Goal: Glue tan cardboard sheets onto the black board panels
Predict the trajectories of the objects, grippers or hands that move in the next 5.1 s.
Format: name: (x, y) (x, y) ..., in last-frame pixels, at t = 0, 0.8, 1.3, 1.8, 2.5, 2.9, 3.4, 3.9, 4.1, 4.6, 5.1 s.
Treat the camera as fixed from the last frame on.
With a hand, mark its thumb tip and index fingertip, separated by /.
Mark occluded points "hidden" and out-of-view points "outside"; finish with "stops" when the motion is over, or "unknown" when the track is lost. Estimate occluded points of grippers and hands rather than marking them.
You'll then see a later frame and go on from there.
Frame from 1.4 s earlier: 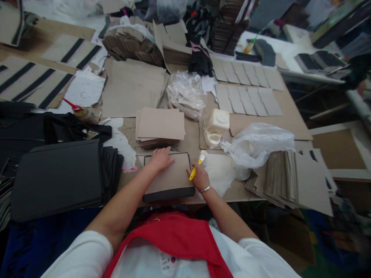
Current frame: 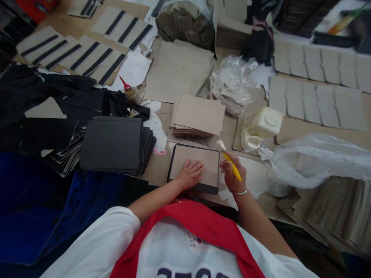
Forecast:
yellow-handled glue brush: (230, 161) (240, 165) (235, 189) (239, 187) (227, 155) (224, 151) (227, 156) (223, 157) (209, 156) (187, 161) (218, 167)
white paper strip: hidden hidden (231, 184) (231, 185) (198, 155) (196, 152) (199, 153) (197, 152) (197, 152) (197, 152) hidden
black board panel: (111, 144) (111, 144) (111, 144) (111, 144) (111, 144) (111, 144) (111, 144) (111, 144) (118, 144) (111, 144) (170, 161)
left hand: (201, 177)/(204, 169) (201, 178)/(204, 173) (205, 179)/(205, 174) (224, 185)/(229, 181) (182, 152)/(180, 153) (179, 148)/(177, 152) (184, 153)/(183, 146) (129, 147)/(131, 143) (95, 137)/(81, 135) (94, 139)/(80, 139) (139, 154)/(134, 152)
right hand: (223, 160)/(220, 154) (239, 161)/(236, 161) (230, 190)/(228, 186) (230, 185)/(231, 181) (217, 156)/(220, 153) (214, 152)/(218, 149) (215, 155)/(217, 151) (211, 162)/(212, 156) (197, 160)/(197, 153) (184, 168)/(179, 163) (209, 169)/(211, 162)

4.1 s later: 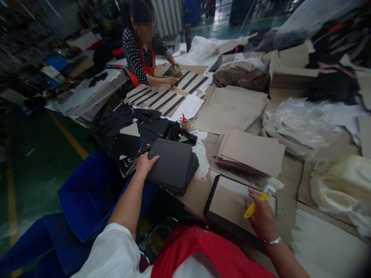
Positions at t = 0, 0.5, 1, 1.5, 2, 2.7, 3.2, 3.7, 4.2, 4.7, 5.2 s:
yellow-handled glue brush: (261, 199) (230, 196) (278, 217) (291, 225) (324, 173) (276, 138) (303, 179) (289, 168) (295, 182) (322, 236) (295, 224)
black board panel: (168, 163) (163, 162) (216, 193) (239, 209) (242, 211) stops
tan cardboard sheet: (253, 151) (253, 151) (253, 151) (253, 151) (253, 151) (253, 151) (253, 151) (250, 144) (245, 159) (255, 207) (242, 205)
left hand: (156, 155)/(148, 151) (154, 156)/(147, 155) (192, 178)/(187, 175) (219, 192)/(215, 192) (257, 182)/(263, 167) (258, 177)/(261, 165) (260, 171)/(259, 165) (256, 157)/(257, 157) (237, 179)/(228, 165) (224, 201)/(220, 196) (216, 200)/(213, 202)
right hand: (244, 199)/(245, 192) (225, 204)/(221, 196) (264, 217)/(267, 208) (273, 219)/(277, 217) (320, 166)/(305, 163) (272, 134)/(270, 139) (300, 173)/(293, 176) (281, 168)/(279, 165) (276, 178)/(283, 175) (298, 227)/(307, 229) (278, 216)/(283, 217)

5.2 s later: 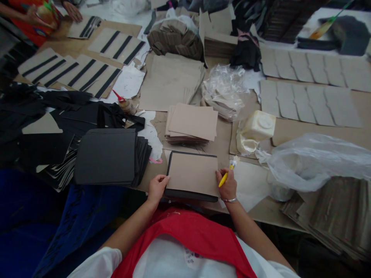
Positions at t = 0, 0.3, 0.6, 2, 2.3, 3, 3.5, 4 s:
yellow-handled glue brush: (228, 173) (227, 173) (225, 173) (223, 170) (223, 170) (217, 164) (221, 165) (259, 183)
left hand: (169, 177)/(169, 179) (169, 176)/(168, 179) (170, 176)/(168, 179) (169, 177)/(166, 179) (169, 177)/(167, 179) (180, 182)/(185, 177) (184, 186)/(185, 177) (207, 192)/(212, 184)
right hand: (217, 172)/(221, 171) (216, 172)/(220, 170) (216, 171)/(219, 170) (214, 172)/(216, 169) (214, 172)/(216, 168) (222, 159)/(212, 156) (217, 161)/(215, 163) (253, 179)/(249, 171)

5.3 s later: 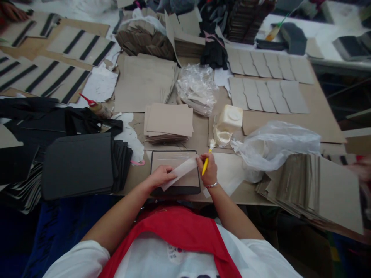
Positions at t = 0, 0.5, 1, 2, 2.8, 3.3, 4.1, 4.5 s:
yellow-handled glue brush: (208, 158) (200, 153) (200, 153) (188, 160) (137, 162) (142, 162) (214, 170) (167, 174)
white paper strip: (179, 173) (172, 156) (174, 155) (170, 156) (170, 156) (170, 156) hidden hidden
black board panel: (78, 164) (78, 164) (78, 164) (78, 164) (87, 163) (99, 167) (175, 171) (175, 173)
left hand: (177, 176)/(175, 177) (156, 155)/(155, 159) (158, 154)/(155, 158) (84, 166)/(71, 161) (58, 167)/(44, 171) (70, 172)/(65, 170) (163, 179)/(161, 168) (178, 195)/(182, 184)
right hand: (198, 159)/(202, 156) (191, 154)/(194, 152) (192, 155)/(194, 151) (181, 166)/(180, 160) (130, 171)/(127, 163) (134, 169)/(136, 165) (207, 172)/(209, 162) (164, 176)/(161, 174)

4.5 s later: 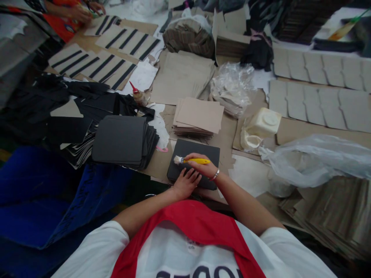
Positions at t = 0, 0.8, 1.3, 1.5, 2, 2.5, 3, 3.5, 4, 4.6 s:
yellow-handled glue brush: (192, 161) (228, 159) (245, 134) (216, 103) (212, 96) (234, 127) (240, 123) (224, 120) (238, 152) (233, 167)
tan cardboard sheet: (199, 115) (199, 115) (199, 115) (199, 115) (199, 115) (199, 115) (201, 113) (177, 97) (198, 143) (198, 162)
left hand: (196, 186)/(201, 177) (196, 184)/(202, 177) (206, 155)/(208, 148) (209, 136)/(210, 123) (209, 137)/(209, 125) (210, 131)/(210, 123) (210, 126)/(208, 124) (160, 107)/(153, 100) (185, 155)/(178, 144) (175, 162)/(174, 164)
right hand: (189, 161)/(186, 161) (226, 157)/(222, 158) (244, 130)/(238, 132) (214, 99)/(213, 104) (211, 94)/(210, 96) (232, 122)/(230, 125) (235, 120)/(233, 118) (216, 119)/(217, 119) (225, 152)/(233, 151) (222, 166)/(227, 166)

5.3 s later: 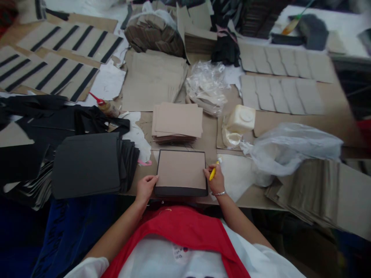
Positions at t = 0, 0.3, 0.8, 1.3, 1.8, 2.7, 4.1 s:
yellow-handled glue brush: (214, 170) (215, 170) (215, 170) (213, 169) (213, 169) (215, 162) (241, 187)
left hand: (159, 176)/(157, 179) (160, 176)/(158, 179) (158, 176)/(157, 179) (157, 176)/(156, 179) (158, 177)/(156, 179) (168, 176)/(177, 168) (188, 183)/(196, 177)
right hand: (205, 170)/(210, 168) (206, 169)/(209, 168) (203, 169)/(208, 168) (202, 169)/(207, 167) (203, 170)/(206, 167) (204, 168)/(208, 164) (236, 186)/(234, 182)

